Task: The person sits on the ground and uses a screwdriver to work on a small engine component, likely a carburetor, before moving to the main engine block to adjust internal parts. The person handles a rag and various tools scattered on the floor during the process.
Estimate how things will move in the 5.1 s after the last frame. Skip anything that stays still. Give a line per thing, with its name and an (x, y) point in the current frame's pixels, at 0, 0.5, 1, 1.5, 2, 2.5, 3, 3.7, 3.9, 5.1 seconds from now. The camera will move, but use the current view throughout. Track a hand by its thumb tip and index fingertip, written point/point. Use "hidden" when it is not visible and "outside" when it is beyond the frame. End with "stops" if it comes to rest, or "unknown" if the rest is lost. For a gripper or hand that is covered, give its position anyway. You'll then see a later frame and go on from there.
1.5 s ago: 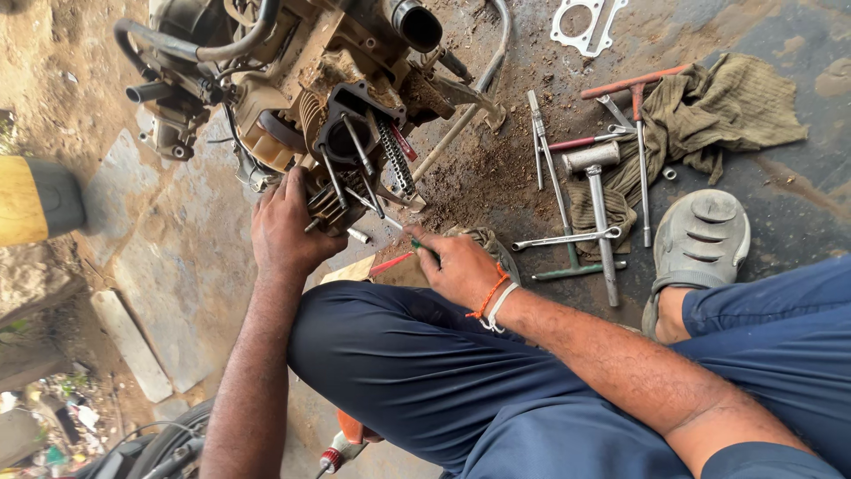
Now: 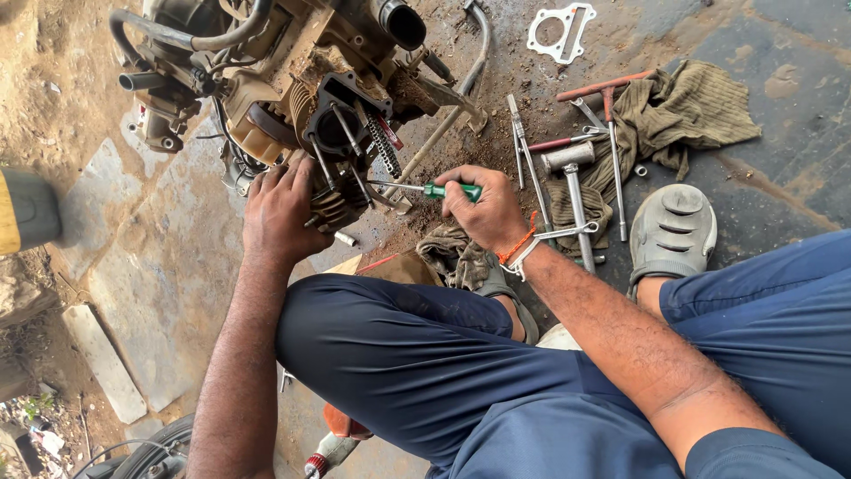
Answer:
green-handled screwdriver: (428, 190) (433, 189) (432, 179) (435, 173) (435, 161) (431, 176) (410, 196) (412, 198) (416, 206) (418, 199)
right hand: (446, 186)/(436, 186) (455, 183)/(444, 186) (448, 172)/(446, 172) (460, 159)/(463, 155) (451, 149)/(466, 142) (443, 165)/(456, 154) (414, 201)/(422, 188) (404, 203)/(415, 193) (395, 211)/(409, 195) (406, 206)/(408, 189)

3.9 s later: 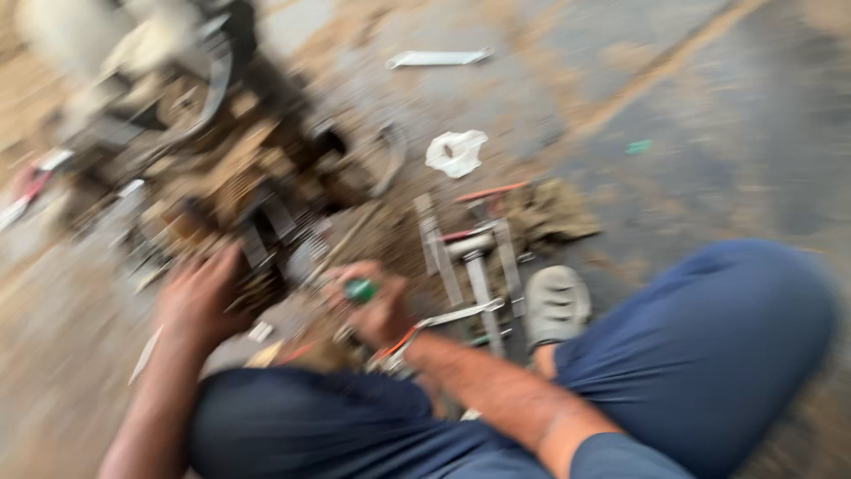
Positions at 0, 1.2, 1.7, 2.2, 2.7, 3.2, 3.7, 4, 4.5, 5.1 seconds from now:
green-handled screwdriver: (346, 287) (347, 281) (357, 275) (365, 268) (340, 301) (349, 291) (387, 258) (379, 265) (369, 262) (318, 326)
finned metal cylinder head: (253, 285) (262, 280) (268, 283) (270, 283) (271, 285) (271, 283) (268, 288) (269, 288) (270, 288) (262, 289)
left hand: (246, 318)/(233, 241) (255, 310)/(245, 244) (262, 312)/(249, 246) (264, 315)/(251, 246) (262, 318)/(253, 248) (262, 320)/(254, 247) (258, 322)/(248, 249) stops
right hand: (326, 294)/(340, 278) (336, 288)/(337, 274) (357, 276)/(357, 267) (371, 265)/(369, 260) (330, 301)/(331, 292) (332, 290)/(334, 283) (394, 248)/(388, 248) (389, 258)/(383, 255) (378, 251)/(373, 250) (310, 322)/(310, 305)

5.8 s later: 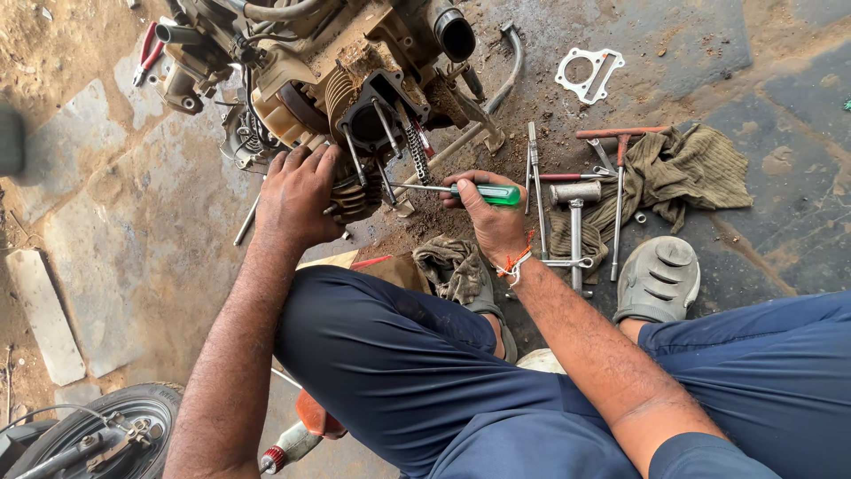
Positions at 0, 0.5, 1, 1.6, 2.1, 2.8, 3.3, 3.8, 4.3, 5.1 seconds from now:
green-handled screwdriver: (457, 190) (458, 180) (457, 188) (434, 240) (432, 211) (448, 199) (455, 192) (454, 189) (455, 189) (447, 194)
right hand: (460, 182)/(451, 181) (465, 169)/(458, 171) (462, 182)/(454, 180) (422, 235)/(416, 228) (417, 211)/(415, 204) (446, 191)/(437, 189) (457, 182)/(448, 182) (459, 177)/(451, 174) (452, 181)/(439, 182) (441, 188)/(429, 186)

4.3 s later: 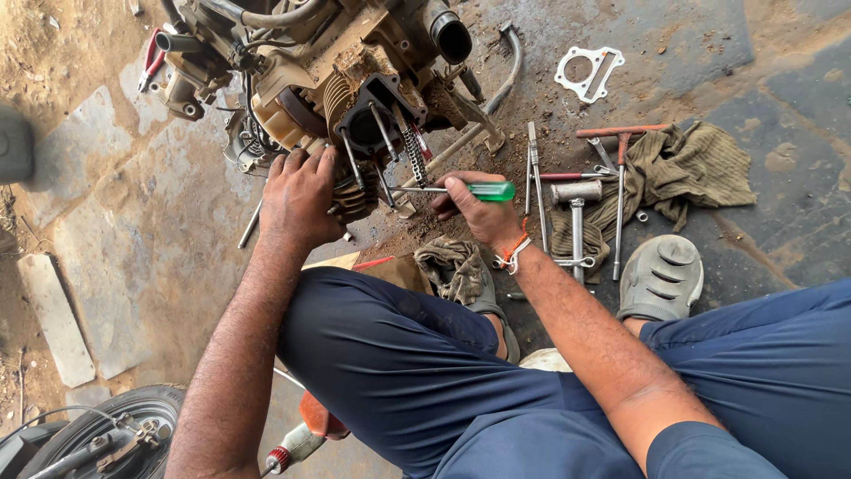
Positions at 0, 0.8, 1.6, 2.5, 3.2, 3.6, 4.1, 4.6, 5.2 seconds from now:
green-handled screwdriver: (452, 190) (444, 196) (450, 190) (441, 203) (461, 187) (435, 205) (454, 181) (489, 169) (449, 191)
right hand: (449, 183)/(436, 183) (438, 190)/(426, 188) (444, 182)/(435, 185) (426, 196)/(419, 201) (450, 176)/(442, 182) (424, 199)/(417, 201) (450, 174)/(446, 171) (472, 161)/(473, 162) (438, 182)/(431, 182)

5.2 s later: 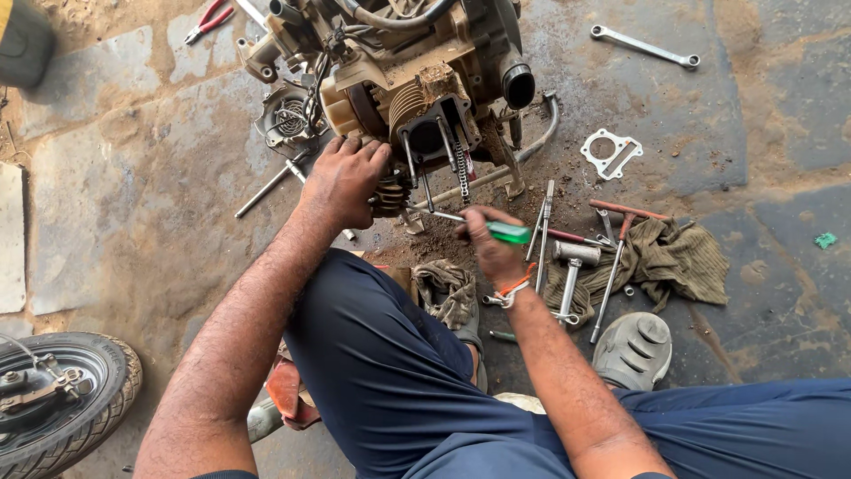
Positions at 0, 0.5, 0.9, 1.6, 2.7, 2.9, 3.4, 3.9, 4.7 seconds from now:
green-handled screwdriver: (479, 225) (460, 227) (459, 232) (451, 234) (449, 247) (471, 231) (458, 231) (438, 240) (443, 236)
right hand: (473, 214)/(464, 212) (456, 221)/(451, 217) (452, 224)/(448, 223) (441, 232)/(439, 225) (440, 227)/(440, 226) (461, 221)/(460, 218) (449, 223)/(443, 221) (427, 240)/(426, 231) (430, 234)/(430, 226)

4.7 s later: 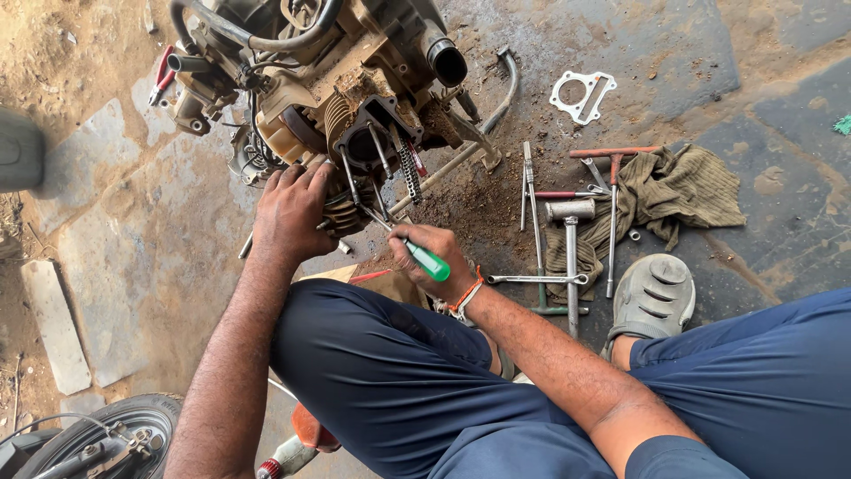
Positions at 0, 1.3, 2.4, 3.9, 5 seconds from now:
green-handled screwdriver: (404, 242) (402, 250) (394, 257) (385, 271) (388, 267)
right hand: (390, 245)/(390, 236) (387, 247)/(387, 241) (380, 257)/(379, 247) (372, 278)/(372, 260) (385, 272)/(379, 263)

